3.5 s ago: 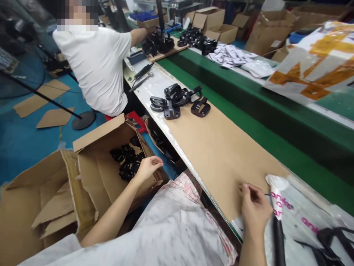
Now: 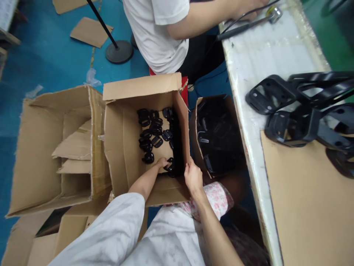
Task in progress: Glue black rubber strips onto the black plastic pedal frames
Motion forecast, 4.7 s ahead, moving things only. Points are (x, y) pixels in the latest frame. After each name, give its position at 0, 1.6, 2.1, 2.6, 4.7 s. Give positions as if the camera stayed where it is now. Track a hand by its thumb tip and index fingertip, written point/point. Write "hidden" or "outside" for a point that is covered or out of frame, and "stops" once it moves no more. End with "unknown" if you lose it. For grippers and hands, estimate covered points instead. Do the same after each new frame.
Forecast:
open cardboard box of black parts: (148, 142) (168, 154) (161, 152) (152, 151) (145, 153)
flat cardboard divider sheet: (159, 146) (165, 185) (165, 185) (165, 185) (147, 156)
left hand: (171, 160)/(169, 160) (130, 162)/(128, 173) (127, 163)/(127, 169) (120, 164)/(113, 158) (152, 160)/(155, 160)
right hand: (189, 165)/(189, 157) (200, 159)/(201, 157) (199, 165)/(199, 162) (190, 168)/(189, 165) (186, 168)/(187, 165)

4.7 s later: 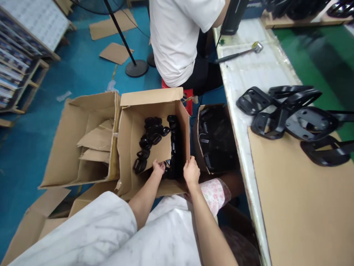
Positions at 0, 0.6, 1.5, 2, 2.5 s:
open cardboard box of black parts: (155, 144) (157, 144) (133, 210) stops
flat cardboard divider sheet: (156, 148) (185, 194) (212, 187) (102, 102) hidden
left hand: (158, 155)/(161, 157) (156, 153)/(155, 161) (199, 194)/(205, 185) (122, 169)/(135, 165) unknown
right hand: (188, 161)/(189, 159) (189, 161)/(188, 158) (265, 241)/(234, 196) (151, 233)/(145, 190) (173, 183)/(172, 171)

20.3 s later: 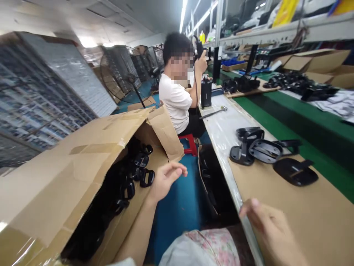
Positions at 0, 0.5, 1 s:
left hand: (179, 173)/(181, 172) (145, 174)/(136, 165) (139, 166)/(133, 162)

